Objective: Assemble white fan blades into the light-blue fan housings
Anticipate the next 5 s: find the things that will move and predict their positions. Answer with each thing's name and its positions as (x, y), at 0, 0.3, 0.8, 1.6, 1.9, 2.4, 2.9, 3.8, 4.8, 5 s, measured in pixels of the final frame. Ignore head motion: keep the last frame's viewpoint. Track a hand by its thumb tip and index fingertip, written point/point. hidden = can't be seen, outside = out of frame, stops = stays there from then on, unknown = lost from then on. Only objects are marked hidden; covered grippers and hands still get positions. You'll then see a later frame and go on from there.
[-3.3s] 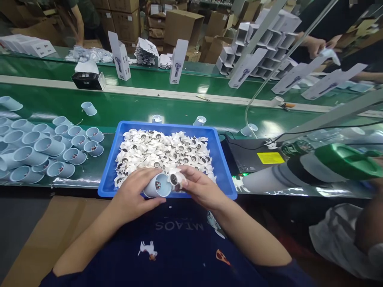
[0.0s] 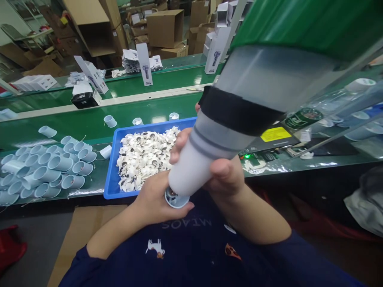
white dispenser bottle with green cap: (245, 108) (283, 109) (284, 129) stops
light-blue fan housing: (177, 198) (151, 174) (115, 170) (124, 171) (125, 171) (152, 181) (147, 173) (163, 187) (114, 106) (117, 109)
white fan blade: hidden hidden hidden hidden (174, 151) (152, 178) (143, 171) hidden hidden hidden
left hand: (191, 202)/(181, 189) (159, 180)/(151, 156) (126, 170)/(110, 156) (130, 170)/(122, 163) (129, 175)/(118, 161) (158, 186)/(150, 166) (151, 178)/(144, 158) (169, 190)/(165, 168) (123, 106)/(116, 100) unknown
right hand: (209, 166)/(183, 141) (264, 131)/(234, 127) (187, 172)/(181, 169) (176, 154)/(178, 152) (172, 152)/(170, 150) (157, 179)/(150, 174) (148, 175)/(144, 159) (161, 178)/(144, 168) (235, 177)/(227, 177) (269, 185)/(262, 180)

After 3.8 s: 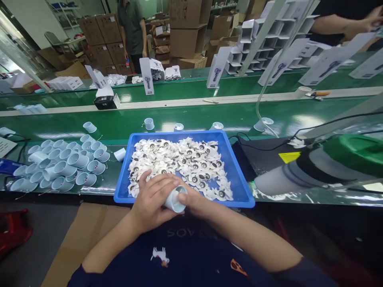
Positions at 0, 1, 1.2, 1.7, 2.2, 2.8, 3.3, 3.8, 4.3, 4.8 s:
white dispenser bottle with green cap: (320, 166) (320, 166) (320, 166) (295, 171) (290, 160) (278, 130) (282, 125) (300, 164) stops
light-blue fan housing: (175, 199) (136, 111) (138, 114) (143, 121) (147, 127) stops
light-blue fan housing: (149, 124) (149, 124) (149, 124) (161, 115) (146, 182) (188, 202) (182, 195) (130, 170) (142, 172) (134, 169)
left hand: (183, 205)/(181, 182) (144, 113)/(138, 107) unknown
right hand: (178, 193)/(158, 177) (256, 203)/(247, 201) (297, 218)/(288, 211) (271, 179)/(287, 159) unknown

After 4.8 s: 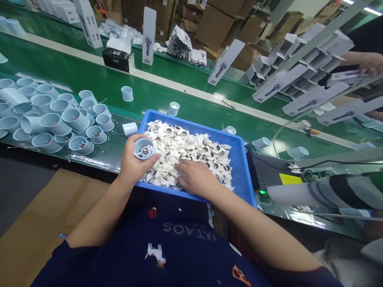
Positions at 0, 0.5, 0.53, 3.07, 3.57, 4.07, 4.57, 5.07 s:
white dispenser bottle with green cap: (335, 192) (335, 192) (335, 192) (318, 178) (333, 209) (376, 212) outside hidden
light-blue fan housing: (144, 149) (168, 175) (170, 176) (216, 113) stops
light-blue fan housing: (127, 93) (127, 93) (127, 93) (147, 97) (144, 101) (141, 111) (286, 187) (267, 223)
left hand: (159, 155)/(145, 138) (176, 191)/(174, 160) (177, 190)/(176, 160) (141, 104)/(139, 97) (142, 103)/(140, 99) (139, 110)/(135, 105) (211, 182)/(214, 163) (243, 222)/(235, 208)
right hand: (179, 176)/(174, 170) (207, 175)/(193, 168) (213, 177)/(197, 168) (319, 176)/(330, 168) (312, 202)/(316, 198) unknown

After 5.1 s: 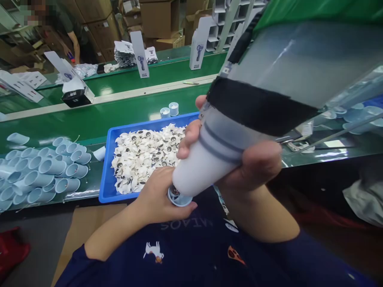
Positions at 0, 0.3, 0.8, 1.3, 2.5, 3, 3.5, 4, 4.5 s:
white dispenser bottle with green cap: (263, 108) (259, 114) (303, 100) (277, 114) stops
light-blue fan housing: (180, 196) (181, 197) (141, 162) (115, 160) (120, 160) (127, 168) (148, 176) (154, 175) (159, 168)
white fan blade: hidden hidden hidden hidden hidden (163, 155) (154, 175) (157, 176) (160, 168)
left hand: (193, 199)/(183, 190) (193, 200)/(183, 190) (152, 167)/(142, 153) (125, 162)/(111, 151) (126, 163)/(116, 151) (137, 172)/(123, 154) (155, 179)/(153, 162) (157, 175)/(157, 157) (161, 172)/(159, 153)

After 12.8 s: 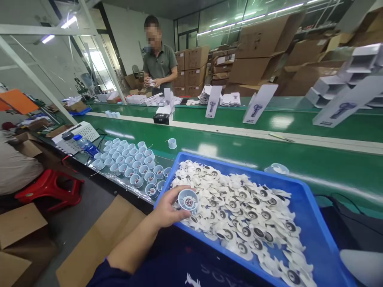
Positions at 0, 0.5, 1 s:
white dispenser bottle with green cap: (365, 267) hidden outside
light-blue fan housing: (187, 201) (255, 246) (273, 273)
left hand: (191, 214)/(190, 187) (267, 277)/(269, 239) outside/(282, 268)

